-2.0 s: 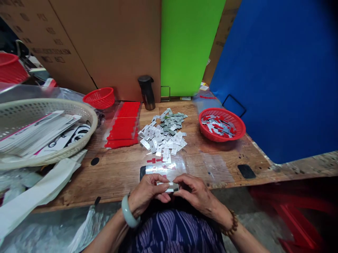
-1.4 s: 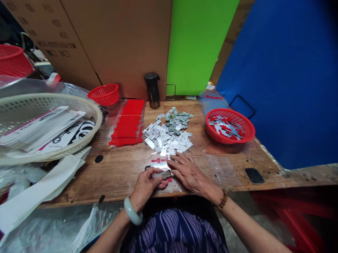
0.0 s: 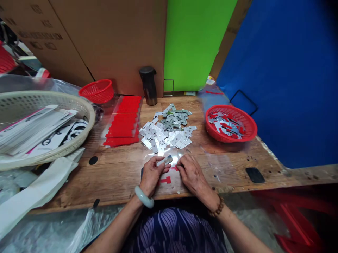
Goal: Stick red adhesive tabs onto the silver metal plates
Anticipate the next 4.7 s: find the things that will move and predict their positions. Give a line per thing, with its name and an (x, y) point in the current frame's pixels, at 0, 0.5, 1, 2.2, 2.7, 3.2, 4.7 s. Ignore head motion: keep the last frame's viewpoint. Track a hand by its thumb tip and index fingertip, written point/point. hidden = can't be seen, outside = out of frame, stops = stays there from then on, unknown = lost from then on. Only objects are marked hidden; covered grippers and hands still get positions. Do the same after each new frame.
silver metal plate: (165, 161) (165, 161) (164, 161) (169, 176) stops
red adhesive tab: (175, 168) (174, 168) (173, 169) (174, 177) stops
left hand: (168, 162)/(165, 159) (168, 162)/(164, 159) (167, 161)/(164, 158) (174, 181)/(171, 171) (175, 181)/(172, 170) (174, 180)/(172, 170) (174, 179)/(169, 171)
right hand: (180, 166)/(177, 169) (180, 167)/(176, 170) (179, 170)/(177, 174) (181, 175)/(182, 177) (181, 175)/(181, 178) (180, 175)/(181, 178) (180, 174)/(178, 176)

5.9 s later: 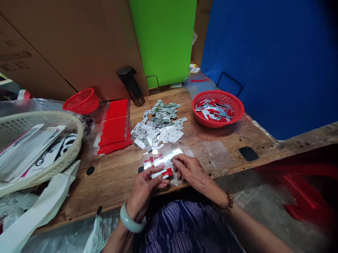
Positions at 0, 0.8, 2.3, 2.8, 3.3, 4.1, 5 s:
silver metal plate: (162, 174) (172, 160) hidden hidden hidden hidden hidden
red adhesive tab: (167, 173) (177, 160) hidden hidden hidden hidden hidden
silver metal plate: hidden hidden (158, 168) (157, 182) (146, 158) (150, 157) (156, 166)
left hand: (166, 175)/(162, 169) (155, 161)/(157, 160) (153, 167)/(155, 167) (160, 180)/(160, 179) (149, 158)/(147, 156) (152, 157)/(151, 155) (158, 170)/(157, 162)
right hand: (175, 161)/(173, 167) (177, 159)/(183, 160) (162, 172)/(162, 164) (163, 185)/(161, 180) (165, 163)/(161, 164) (165, 164)/(163, 167) (168, 164)/(170, 166)

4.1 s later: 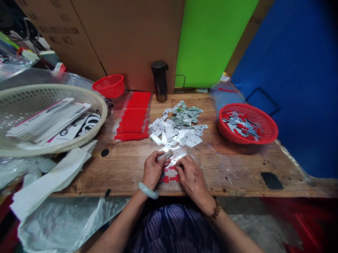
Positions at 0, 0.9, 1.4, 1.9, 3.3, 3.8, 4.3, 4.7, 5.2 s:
silver metal plate: (165, 155) (172, 166) (176, 175) stops
red adhesive tab: (172, 168) (181, 169) (181, 175) stops
left hand: (168, 157)/(166, 154) (175, 172)/(173, 162) (180, 181)/(179, 171) (182, 181)/(180, 171) (181, 178)/(176, 171) (181, 177)/(176, 172) (182, 178)/(176, 172) (180, 178)/(175, 171) (183, 179)/(177, 173)
right hand: (180, 167)/(177, 170) (187, 169)/(189, 171) (189, 175)/(189, 177) (189, 175)/(189, 178) (189, 175)/(186, 177) (187, 175)/(185, 177) (187, 175)/(185, 177) (193, 167)/(189, 167) (183, 172)/(183, 179)

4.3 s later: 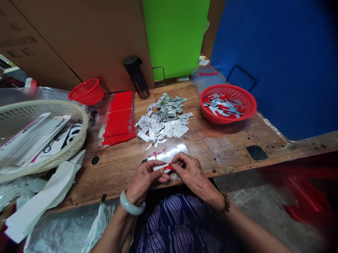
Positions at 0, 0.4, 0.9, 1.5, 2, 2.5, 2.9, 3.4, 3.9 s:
silver metal plate: (163, 168) (163, 168) (163, 168) (221, 107) hidden hidden hidden hidden hidden
red adhesive tab: (168, 167) (169, 166) (169, 168) (219, 115) hidden hidden hidden hidden hidden
silver metal plate: hidden hidden hidden hidden hidden hidden hidden (154, 127) (153, 145)
left hand: (169, 168)/(165, 164) (167, 168)/(164, 163) (169, 169)/(165, 164) (167, 167)/(168, 160) (172, 166)/(174, 159) (164, 163)/(167, 158) (163, 163)/(165, 160) (159, 160)/(160, 157) (148, 147)/(149, 145)
right hand: (175, 165)/(173, 166) (179, 156)/(176, 157) (170, 162)/(171, 169) (219, 112)/(219, 114) (184, 132)/(181, 127) (155, 139)/(150, 138) (157, 130)/(156, 127) (161, 127)/(159, 129) (161, 141)/(158, 145)

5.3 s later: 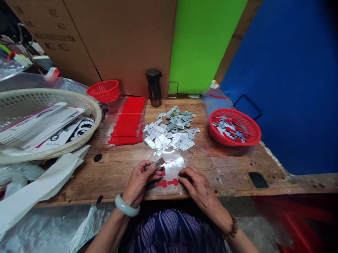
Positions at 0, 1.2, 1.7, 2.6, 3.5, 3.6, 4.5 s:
silver metal plate: (157, 164) (165, 167) (168, 171) (174, 183) stops
left hand: (160, 166)/(157, 166) (169, 168)/(165, 164) (172, 175)/(169, 168) (176, 185)/(176, 178) (179, 184)/(176, 178) stops

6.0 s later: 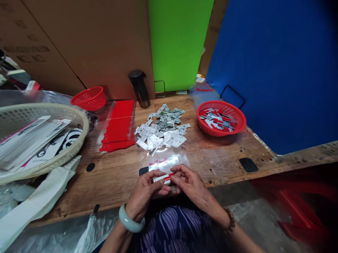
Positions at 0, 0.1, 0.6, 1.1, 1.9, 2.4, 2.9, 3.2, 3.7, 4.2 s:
silver metal plate: hidden hidden hidden hidden hidden hidden (147, 143) (144, 160) (162, 180) (153, 173)
left hand: (168, 179)/(165, 175) (167, 179)/(164, 175) (164, 179)/(162, 175) (168, 179)/(165, 177) (161, 172)/(161, 166) (161, 172)/(162, 168) (148, 162)/(149, 157) (149, 161)/(153, 156) (165, 175)/(167, 181) (156, 174)/(156, 176)
right hand: (172, 176)/(171, 173) (168, 180)/(169, 175) (167, 175)/(168, 179) (164, 181)/(170, 180) (159, 147)/(160, 145) (144, 147)/(144, 145) (151, 146)/(153, 148) (153, 169)/(150, 170) (166, 176)/(162, 168) (169, 168)/(166, 160)

